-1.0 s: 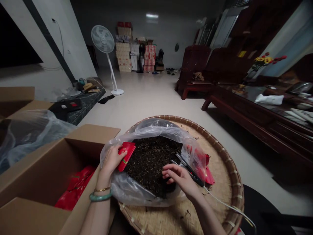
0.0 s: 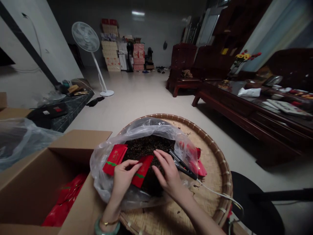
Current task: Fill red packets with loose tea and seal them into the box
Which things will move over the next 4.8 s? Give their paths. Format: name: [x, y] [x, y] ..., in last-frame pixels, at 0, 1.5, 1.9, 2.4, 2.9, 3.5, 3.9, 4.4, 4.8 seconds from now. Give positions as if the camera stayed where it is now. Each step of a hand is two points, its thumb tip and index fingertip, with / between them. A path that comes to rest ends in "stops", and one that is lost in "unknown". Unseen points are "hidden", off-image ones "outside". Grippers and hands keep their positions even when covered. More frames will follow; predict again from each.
red foil packet with green stripe: [142, 170] [150, 169] [148, 170] [141, 167] [132, 164] [130, 163] [130, 163] [132, 164] [136, 164]
left hand: [140, 164]/[138, 164] [141, 165]/[146, 160] [140, 168]/[138, 158] [143, 171]/[145, 160] [135, 166]/[132, 158] [133, 165]/[131, 158] [133, 165]/[130, 158] [135, 165]/[133, 159] [138, 166]/[136, 157]
right hand: [156, 166]/[154, 152] [154, 172]/[150, 167] [157, 166]/[147, 172] [160, 160]/[150, 165] [146, 178]/[140, 161] [146, 175]/[139, 163] [148, 171]/[142, 158] [154, 163]/[150, 153] [159, 152]/[152, 153]

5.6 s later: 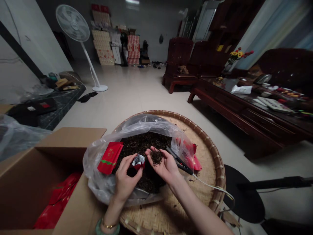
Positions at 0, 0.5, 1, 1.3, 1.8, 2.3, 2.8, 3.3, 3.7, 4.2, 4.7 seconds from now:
red foil packet with green stripe: [138, 163] [141, 163] [145, 162] [148, 161] [146, 160] [147, 160] [147, 160] [148, 160] [148, 160] [149, 161] [148, 163]
handful of dark tea leaves: [156, 157] [158, 157] [160, 157] [162, 155] [156, 153] [154, 156] [150, 155] hidden hidden hidden hidden
left hand: [139, 165]/[138, 155] [143, 167]/[141, 154] [145, 165]/[147, 159] [147, 164]/[149, 161] [150, 165]/[152, 164] [150, 163]/[150, 164] [147, 163]/[148, 163] [148, 164]/[148, 164] [148, 165]/[147, 164] [149, 165]/[148, 165] [147, 165]/[147, 165]
right hand: [158, 150]/[153, 147] [161, 148]/[155, 146] [161, 150]/[159, 146] [166, 147]/[162, 145] [160, 144]/[155, 143] [158, 159]/[151, 144] [153, 160]/[144, 150] [156, 160]/[146, 154] [156, 156]/[146, 154] [152, 159]/[148, 160] [148, 167]/[143, 160]

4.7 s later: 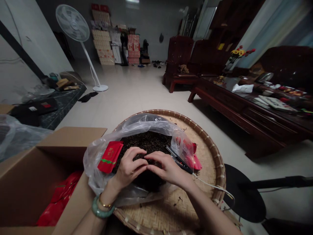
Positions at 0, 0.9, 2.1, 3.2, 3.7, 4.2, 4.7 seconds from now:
red foil packet with green stripe: [148, 162] [145, 162] [151, 164] [149, 168] [148, 169] [152, 167] [152, 171]
left hand: [146, 164]/[147, 164] [147, 159]/[144, 150] [155, 170]/[152, 159] [148, 169]/[150, 167] [147, 170]/[146, 171] [146, 164]/[148, 152] [149, 159]/[146, 160]
right hand: [148, 166]/[142, 159] [150, 159]/[147, 154] [152, 161]/[154, 163] [153, 168]/[154, 168] [151, 172]/[152, 171] [155, 163]/[155, 151] [156, 160]/[157, 161]

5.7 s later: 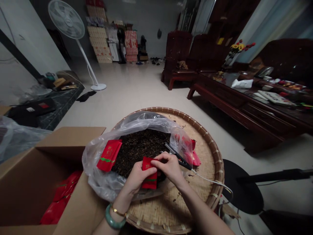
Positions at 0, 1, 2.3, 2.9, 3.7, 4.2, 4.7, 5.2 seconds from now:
red foil packet with green stripe: [150, 173] [150, 172] [151, 173] [150, 173] [152, 170] [152, 170] [37, 173] hidden
black handheld heat sealer: [179, 158] [164, 160] [161, 159] [161, 158] [178, 158] stops
left hand: [158, 169]/[157, 165] [160, 171]/[157, 168] [159, 170]/[157, 170] [158, 170]/[156, 169] [158, 164]/[156, 159] [149, 154]/[154, 156] unknown
right hand: [152, 159]/[152, 160] [164, 166]/[158, 159] [160, 163]/[156, 157] [161, 165]/[156, 158] [157, 157]/[158, 160] [156, 160]/[158, 163] [133, 169]/[133, 141] [154, 157]/[152, 156]

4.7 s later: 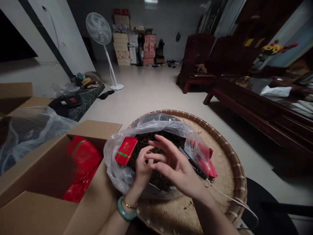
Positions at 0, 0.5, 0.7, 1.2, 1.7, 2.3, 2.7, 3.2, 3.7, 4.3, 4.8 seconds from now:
red foil packet with green stripe: [126, 150] [126, 150] [130, 146] [165, 160] [166, 168] [170, 159] [168, 161] [167, 159] [159, 155] [157, 155] [149, 151]
right hand: [158, 165]/[155, 140] [172, 159]/[168, 157] [172, 157]/[168, 157] [168, 159]/[164, 152] [171, 163]/[167, 151] [176, 164]/[173, 164] [172, 167]/[169, 165] [173, 156]/[161, 159] [176, 173]/[167, 162] [173, 176]/[166, 169] [163, 158]/[161, 145]

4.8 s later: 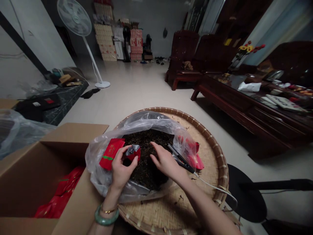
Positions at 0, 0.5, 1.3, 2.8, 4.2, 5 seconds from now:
red foil packet with green stripe: [134, 153] [133, 154] [133, 154] [145, 156] [144, 160] [145, 160]
handful of dark tea leaves: hidden hidden [154, 152] [161, 147] [147, 150] hidden
left hand: [136, 155]/[131, 147] [135, 156]/[130, 148] [136, 156]/[132, 149] [147, 162]/[147, 150] stops
right hand: [152, 158]/[149, 144] [147, 165]/[143, 152] [156, 145]/[151, 146] [167, 137]/[163, 137] [151, 156]/[142, 142] [153, 157]/[148, 158]

